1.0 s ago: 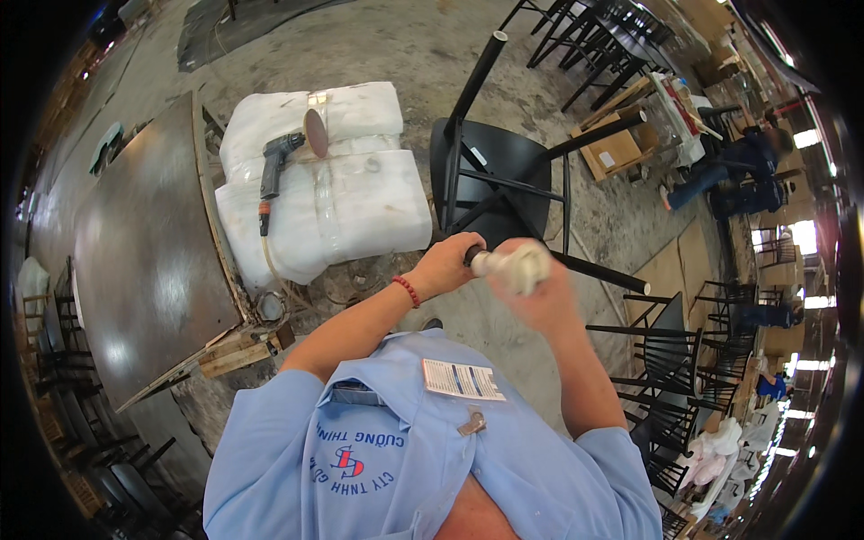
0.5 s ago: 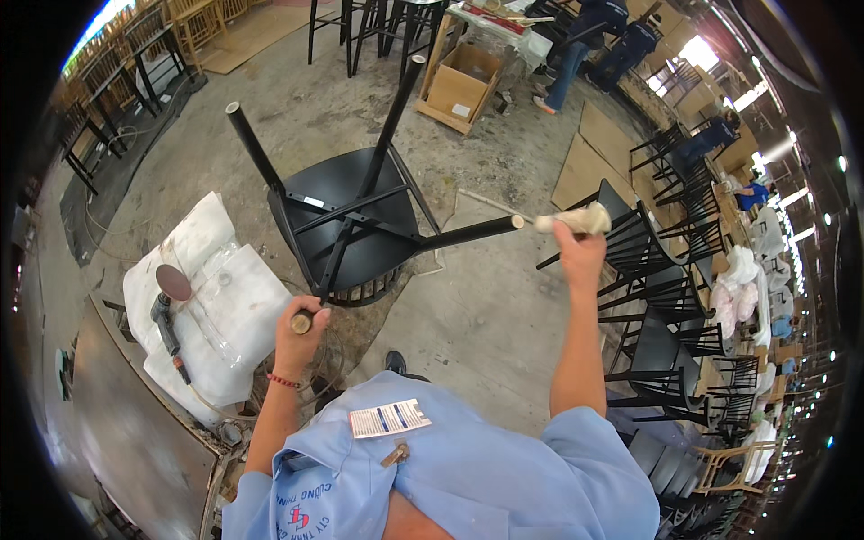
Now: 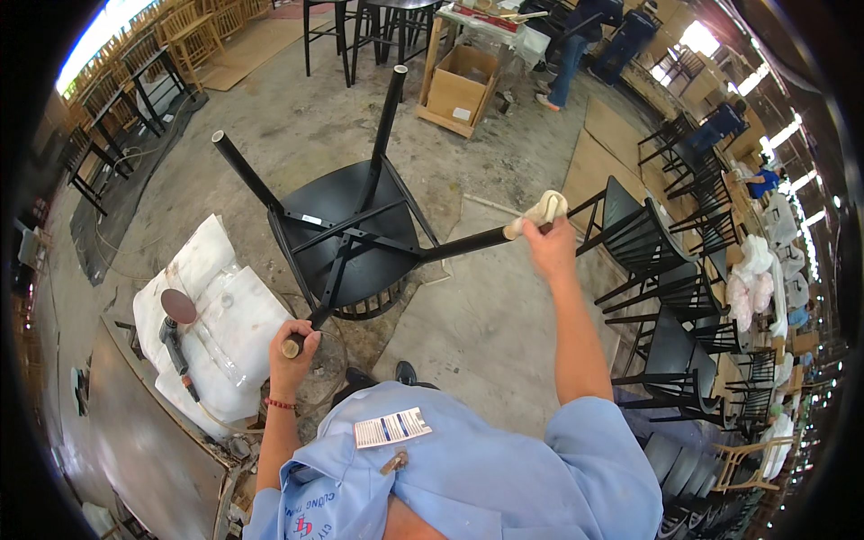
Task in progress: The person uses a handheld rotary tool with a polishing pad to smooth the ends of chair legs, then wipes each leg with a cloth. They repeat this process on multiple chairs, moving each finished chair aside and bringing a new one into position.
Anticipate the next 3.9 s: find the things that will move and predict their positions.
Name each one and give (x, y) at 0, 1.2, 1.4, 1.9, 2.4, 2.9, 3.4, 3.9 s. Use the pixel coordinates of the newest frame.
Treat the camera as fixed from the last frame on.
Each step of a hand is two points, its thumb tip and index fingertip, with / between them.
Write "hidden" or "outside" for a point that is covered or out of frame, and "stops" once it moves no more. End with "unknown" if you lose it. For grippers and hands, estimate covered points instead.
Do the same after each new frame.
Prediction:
cloth-wrapped hand tool: (539, 213) (413, 49) (412, 46) (417, 52) (204, 116) (214, 111) (221, 100) (188, 343)
black wooden bar chair: (347, 239) (337, 202) (337, 201) (329, 206) (312, 216) (311, 220) (317, 241) (285, 315)
left hand: (316, 335)/(306, 336) (325, 356)/(310, 350) (324, 356)/(310, 352) (329, 355)/(312, 350) (328, 340)/(316, 343) (329, 338)/(317, 339) (326, 333)/(313, 329) (175, 363)/(185, 336)
right hand: (525, 222)/(536, 214) (404, 56)/(415, 52) (403, 54)/(415, 50) (408, 55)/(422, 48) (208, 133)/(214, 114) (214, 129)/(219, 113) (220, 119)/(218, 101) (196, 353)/(163, 351)

